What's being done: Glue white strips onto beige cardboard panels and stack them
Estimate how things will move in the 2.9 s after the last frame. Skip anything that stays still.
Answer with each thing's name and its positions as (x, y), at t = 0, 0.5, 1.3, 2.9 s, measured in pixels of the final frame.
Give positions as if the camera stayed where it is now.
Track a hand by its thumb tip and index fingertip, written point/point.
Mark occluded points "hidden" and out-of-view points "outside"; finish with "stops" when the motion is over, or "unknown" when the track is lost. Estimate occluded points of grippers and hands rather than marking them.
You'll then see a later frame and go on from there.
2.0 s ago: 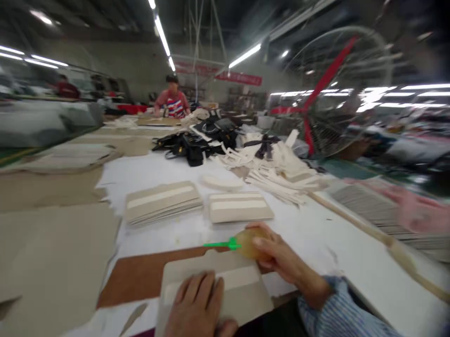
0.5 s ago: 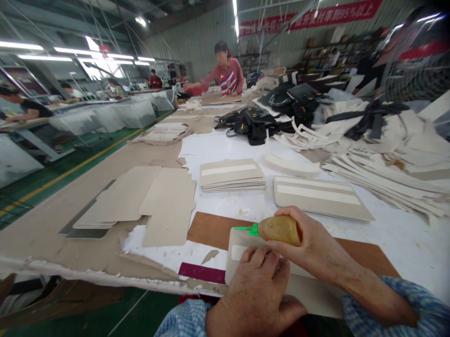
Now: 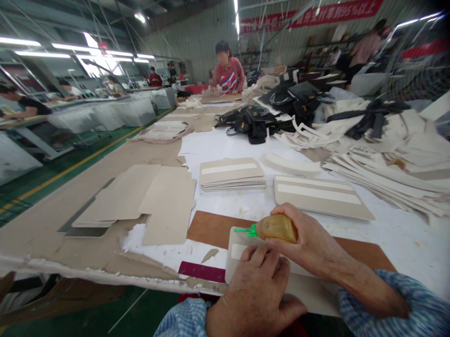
glue squeeze bottle with green nozzle: (274, 228) (270, 224) (281, 222) (358, 238)
left hand: (312, 312)/(293, 264) (313, 312)/(291, 263) (309, 308)/(288, 268) (300, 301)/(287, 262)
right hand: (270, 237)/(271, 220) (265, 230)/(267, 218) (275, 227)/(280, 220) (347, 240)/(350, 232)

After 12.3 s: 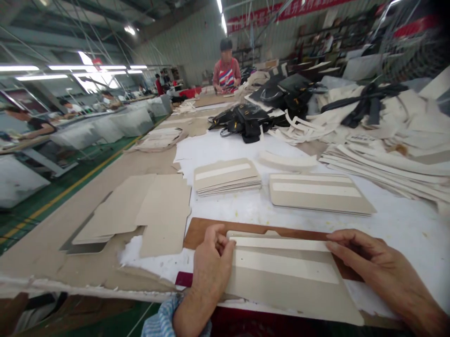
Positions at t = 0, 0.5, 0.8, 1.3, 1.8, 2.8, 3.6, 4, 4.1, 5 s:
left hand: (230, 241)/(224, 230) (228, 239)/(225, 227) (228, 241)/(227, 229) (230, 239)/(236, 240) (232, 235)/(235, 239) (233, 238)/(237, 232) (253, 254)/(252, 240) (253, 253)/(252, 242) (253, 253)/(253, 242) (169, 250)/(169, 225)
right hand: (326, 242)/(325, 243) (323, 247)/(323, 247) (323, 248)/(324, 249) (322, 248)/(323, 249) (321, 243)/(319, 247) (373, 240)/(363, 235) (340, 262)/(319, 249) (340, 261)/(318, 249) (342, 262)/(317, 249) (376, 273)/(359, 251)

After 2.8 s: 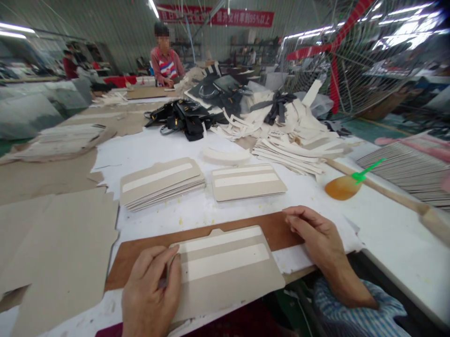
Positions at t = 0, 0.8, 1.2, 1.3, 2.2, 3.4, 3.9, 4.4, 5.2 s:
beige cardboard panel: (224, 269) (224, 269) (224, 269) (224, 269) (224, 269) (224, 269) (221, 271) (233, 265) (246, 184)
white strip: (219, 240) (223, 240) (223, 239) (223, 238) (223, 240) (218, 241) (216, 241) (224, 225) (243, 172)
left hand: (174, 257)/(178, 249) (199, 266)/(198, 250) (198, 265)/(198, 252) (198, 265)/(199, 252) (54, 327)/(52, 285) (194, 266)/(191, 253) (176, 300)/(171, 269) (172, 286)/(169, 250) (200, 215)/(203, 202)
right hand: (287, 216)/(282, 214) (270, 242)/(256, 236) (270, 242)/(255, 236) (271, 241)/(255, 237) (290, 244)/(280, 229) (248, 240)/(246, 243) (263, 264)/(260, 243) (277, 237)/(273, 215) (270, 193)/(266, 189)

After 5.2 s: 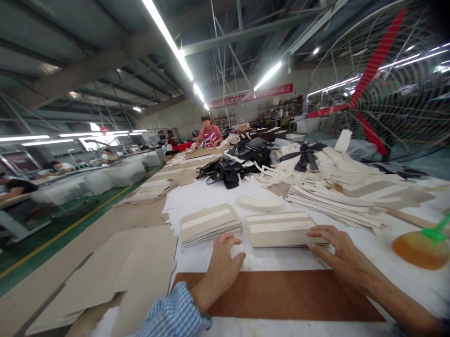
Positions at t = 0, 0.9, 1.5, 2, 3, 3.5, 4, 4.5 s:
glue squeeze bottle with green nozzle: (421, 249) (421, 249) (421, 249) (421, 249) (421, 249) (392, 262) (360, 276) (325, 290)
beige cardboard panel: (209, 220) (209, 220) (206, 221) (213, 229) (264, 320) (257, 318) (260, 318) (265, 323)
left hand: (239, 257)/(241, 244) (193, 237)/(189, 232) (193, 236)/(190, 233) (184, 240)/(182, 237) outside/(242, 319) outside/(273, 313) outside/(275, 314) outside/(283, 319)
right hand: (310, 243)/(307, 238) (232, 216)/(235, 213) (228, 207)/(231, 206) (248, 230)/(250, 216) (386, 310)/(387, 308) unknown

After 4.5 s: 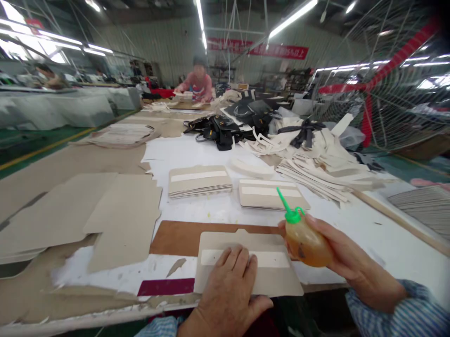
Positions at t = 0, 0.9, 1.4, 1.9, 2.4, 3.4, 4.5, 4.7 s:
glue squeeze bottle with green nozzle: (307, 242) (271, 228) (245, 237) (213, 243) (213, 240) (213, 235) (220, 233) (222, 231)
right hand: (299, 211)/(287, 220) (284, 212)/(272, 212) (259, 241)/(261, 217) (242, 243)/(237, 226) (238, 244)/(233, 235) (229, 234)/(227, 235) (226, 232)/(226, 234) (225, 231)/(225, 233)

